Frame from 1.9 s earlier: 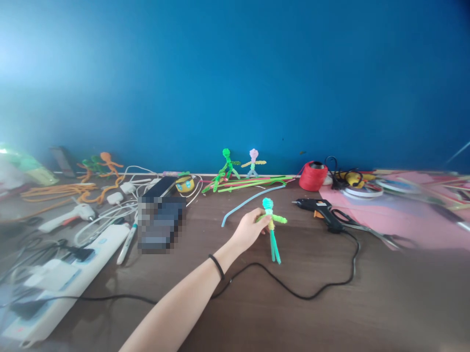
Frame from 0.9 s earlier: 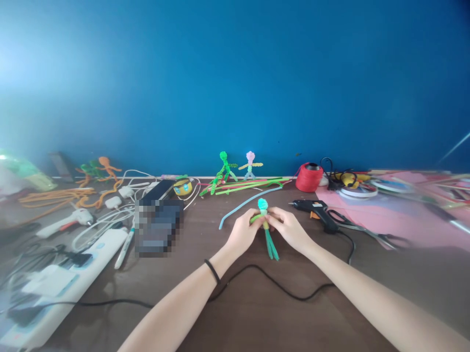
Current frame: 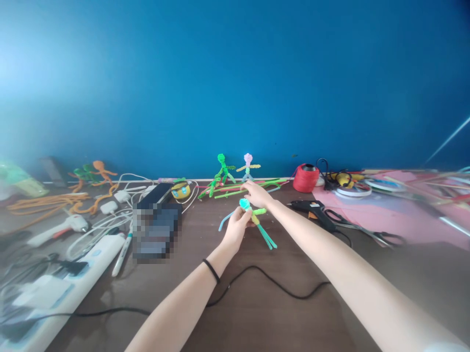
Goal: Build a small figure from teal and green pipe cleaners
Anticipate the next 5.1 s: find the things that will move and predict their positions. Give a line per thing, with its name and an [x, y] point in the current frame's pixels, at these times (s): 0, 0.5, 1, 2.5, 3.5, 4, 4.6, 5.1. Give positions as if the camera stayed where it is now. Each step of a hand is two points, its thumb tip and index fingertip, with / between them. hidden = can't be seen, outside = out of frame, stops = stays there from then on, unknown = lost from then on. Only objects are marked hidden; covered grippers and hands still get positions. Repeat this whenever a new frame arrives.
teal and green pipe cleaner figure: [255, 218] [253, 216] [250, 212] [259, 208] [257, 208] [257, 208] [255, 207] [259, 206]
light green pipe cleaner: [246, 189] [253, 162] [264, 194] [291, 240] [291, 239] [292, 239] [294, 239] [298, 243]
left hand: [253, 209]/[250, 214] [251, 207]/[249, 214] [247, 204]/[242, 209] [262, 219]/[259, 211] [257, 222]/[263, 217] [251, 222]/[258, 222] [257, 219]/[264, 216] [261, 214]/[263, 215]
right hand: [246, 195]/[240, 192] [255, 169]/[249, 170] [268, 199]/[264, 197] [262, 220]/[260, 220] [262, 223]/[258, 220] [264, 223]/[255, 220] [264, 222]/[257, 216] [264, 220]/[261, 215]

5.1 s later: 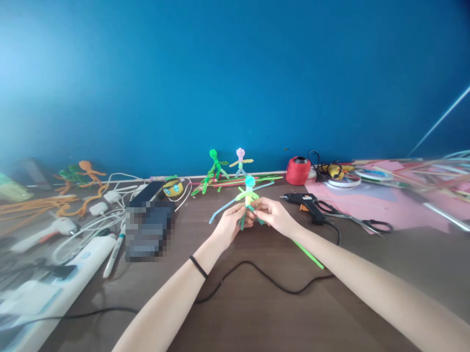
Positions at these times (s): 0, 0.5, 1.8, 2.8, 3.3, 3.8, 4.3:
teal and green pipe cleaner figure: [248, 200] [249, 202] [230, 199] [244, 203] stops
light green pipe cleaner: [287, 235] [289, 237] [291, 220] [284, 202] stops
left hand: [250, 208]/[253, 209] [252, 210]/[256, 205] [234, 201]/[236, 197] [246, 209]/[250, 204] [248, 211]/[252, 205] [248, 211]/[249, 206] [247, 210]/[244, 207]
right hand: [254, 213]/[251, 209] [254, 211]/[251, 205] [272, 212]/[264, 211] [285, 205]/[285, 207] stops

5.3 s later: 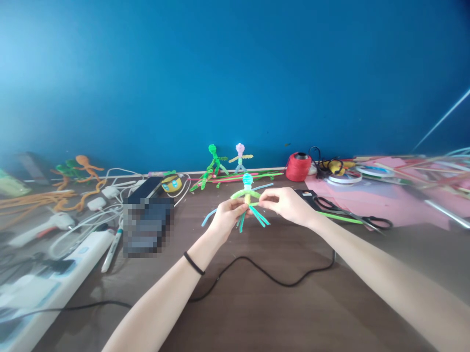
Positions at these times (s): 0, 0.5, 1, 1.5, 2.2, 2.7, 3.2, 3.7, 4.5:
teal and green pipe cleaner figure: [248, 199] [245, 198] [237, 195] [240, 199] [245, 203] [246, 201] [239, 195] [240, 200] [244, 199]
light green pipe cleaner: [303, 211] [306, 215] [298, 223] [302, 236] [305, 226] [308, 220] [303, 222] [295, 223] [302, 215]
right hand: [259, 204]/[262, 209] [255, 206]/[253, 213] [253, 216]/[247, 207] [252, 220]/[247, 225] [250, 218]/[255, 227] [256, 201]/[261, 210] [255, 207]/[257, 218] [249, 224]/[251, 229] [259, 200]/[261, 211]

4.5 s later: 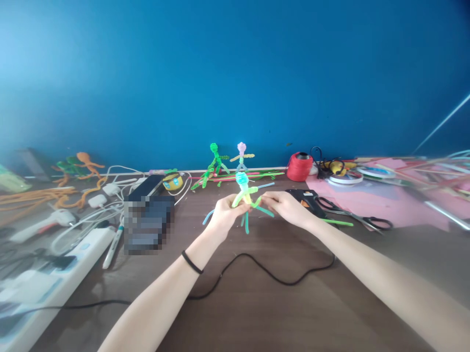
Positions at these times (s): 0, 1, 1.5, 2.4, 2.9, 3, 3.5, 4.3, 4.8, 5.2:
light green pipe cleaner: [305, 214] [297, 212] [302, 217] [294, 212] [295, 220] [293, 222] [291, 220] [258, 204] [261, 220] [254, 210]
left hand: [252, 206]/[248, 205] [244, 203]/[244, 203] [250, 202]/[246, 200] [242, 203]/[242, 203] [250, 203]/[246, 201] [251, 202]/[246, 201] [242, 204]/[242, 202] [249, 204]/[246, 200] [243, 200]/[241, 199] [237, 199]/[239, 196]
right hand: [262, 198]/[263, 210] [260, 202]/[262, 212] [260, 204]/[263, 216] [260, 204]/[263, 210] [258, 207]/[260, 219] [255, 208]/[256, 221] [254, 219]/[259, 227] [260, 202]/[265, 215] [252, 211]/[256, 226] [251, 216]/[251, 224]

